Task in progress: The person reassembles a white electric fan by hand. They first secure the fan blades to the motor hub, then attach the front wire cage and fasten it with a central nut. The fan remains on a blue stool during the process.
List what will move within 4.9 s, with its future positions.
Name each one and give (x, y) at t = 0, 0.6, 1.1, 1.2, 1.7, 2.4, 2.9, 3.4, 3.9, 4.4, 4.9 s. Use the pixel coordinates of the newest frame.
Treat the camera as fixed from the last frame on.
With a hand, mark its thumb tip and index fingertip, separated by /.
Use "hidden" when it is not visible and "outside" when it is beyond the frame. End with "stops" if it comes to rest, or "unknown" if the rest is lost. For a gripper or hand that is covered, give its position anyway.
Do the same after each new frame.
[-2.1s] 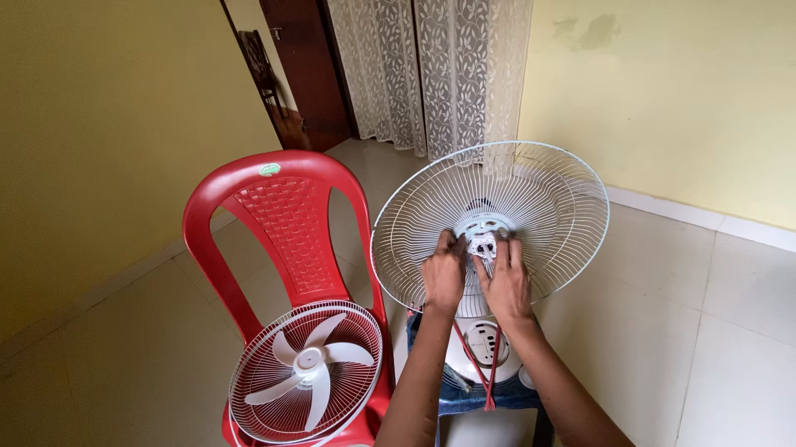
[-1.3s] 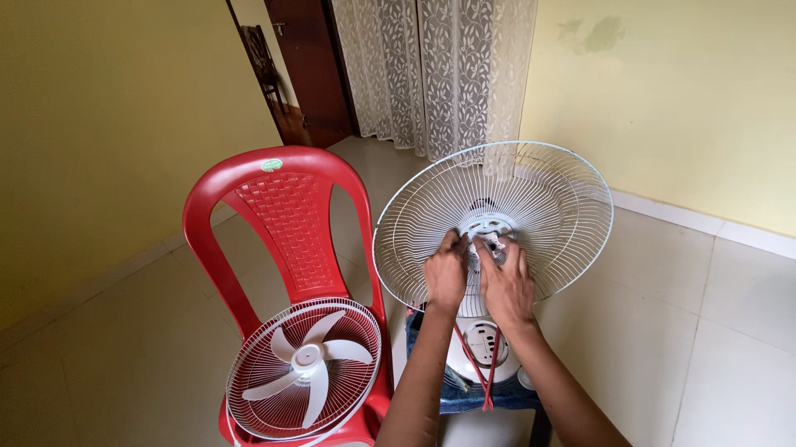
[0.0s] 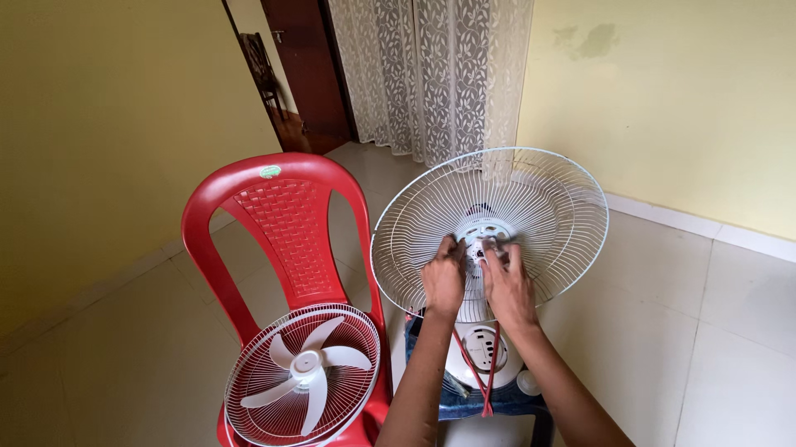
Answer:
right hand: (479, 264)/(486, 243) (473, 259)/(494, 239) (473, 261)/(489, 240) (472, 256)/(500, 237) (476, 264)/(484, 241) (501, 265)/(473, 250) (482, 263)/(486, 237) (491, 266)/(486, 243) (478, 247)/(499, 242) (479, 255)/(495, 237) (481, 261)/(496, 234)

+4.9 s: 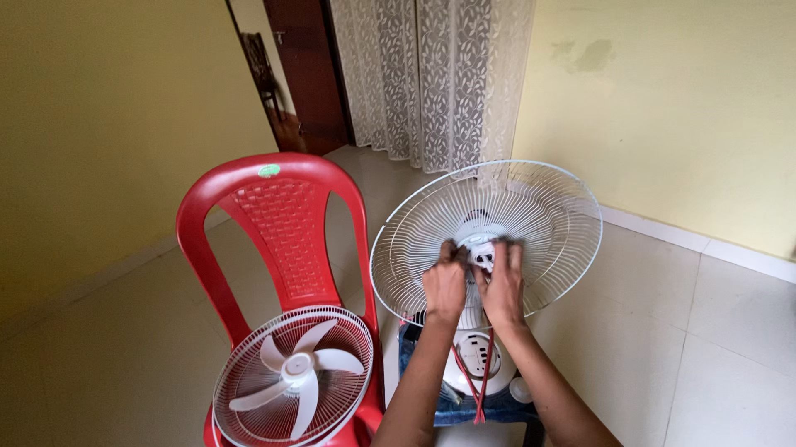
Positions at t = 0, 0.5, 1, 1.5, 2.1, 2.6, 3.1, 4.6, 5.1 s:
white plastic guard lock nut: (484, 256) (486, 256) (485, 257) (485, 258) (488, 255) (488, 256) (483, 256) (593, 221) (500, 253)
right hand: (480, 269)/(496, 242) (484, 276)/(473, 248) (494, 282)/(471, 252) (489, 282)/(471, 253) (490, 282)/(471, 249) (493, 274)/(477, 242) (485, 281)/(466, 257) (582, 211)/(593, 214) (493, 250)/(492, 239)

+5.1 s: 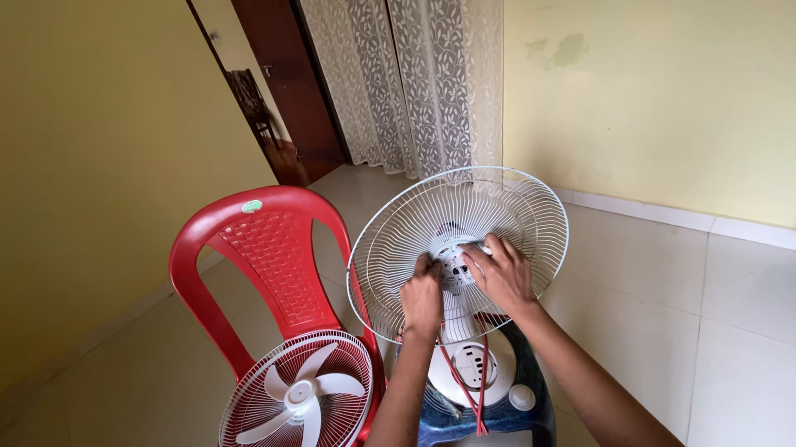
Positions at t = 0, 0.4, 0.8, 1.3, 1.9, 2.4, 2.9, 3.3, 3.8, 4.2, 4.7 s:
white plastic guard lock nut: (474, 261) (475, 263) (475, 264) (475, 263) (477, 262) (492, 270) (468, 274) (462, 269) stops
left hand: (431, 276)/(435, 264) (424, 287)/(434, 264) (417, 264)/(365, 265) (438, 280)/(434, 268) (430, 285)/(434, 264) (435, 282)/(439, 262) (440, 287)/(441, 262) (448, 282)/(443, 262) (448, 281)/(444, 260) stops
right hand: (467, 259)/(465, 248) (467, 255)/(471, 253) (469, 256)/(473, 256) (472, 258)/(473, 256) (476, 258)/(472, 255) (482, 284)/(498, 252) (465, 287)/(467, 263) (458, 282)/(462, 256) (460, 280)/(464, 251) stops

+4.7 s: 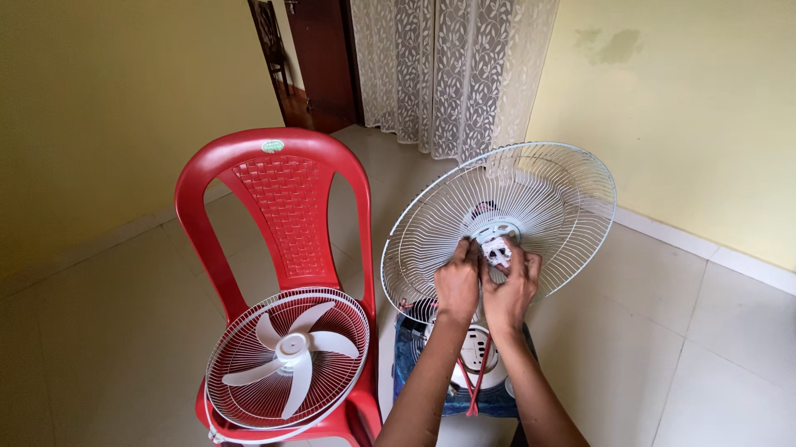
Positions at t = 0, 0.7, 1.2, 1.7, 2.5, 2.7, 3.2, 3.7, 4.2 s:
right hand: (487, 262)/(504, 237) (488, 261)/(515, 236) (487, 274)/(498, 241) (483, 265)/(500, 236) (487, 258)/(503, 233) (488, 256)/(505, 233) (484, 257)/(513, 237) (488, 248)/(514, 247) (486, 279)/(510, 239)

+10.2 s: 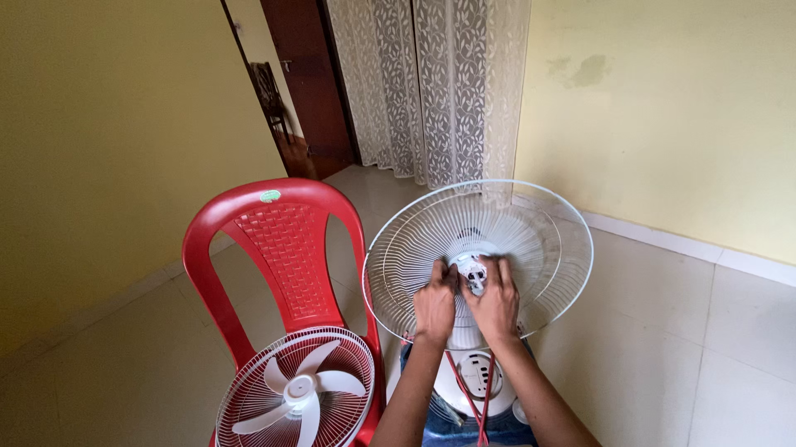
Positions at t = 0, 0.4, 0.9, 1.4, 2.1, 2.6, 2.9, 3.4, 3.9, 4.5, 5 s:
left hand: (448, 282)/(452, 265) (452, 284)/(453, 266) (451, 286)/(453, 264) (451, 287)/(453, 265) (446, 260)/(406, 233) (405, 206)/(412, 201) (406, 208)/(415, 198) (409, 206)/(417, 195) (407, 209)/(416, 194) stops
right hand: (464, 278)/(482, 256) (467, 283)/(485, 255) (468, 285)/(485, 251) (467, 281)/(481, 252) (467, 284)/(483, 253) (469, 283)/(480, 254) (471, 284)/(477, 260) (469, 284)/(478, 260) (465, 290)/(480, 260) (463, 287)/(475, 259) (482, 293)/(467, 264)

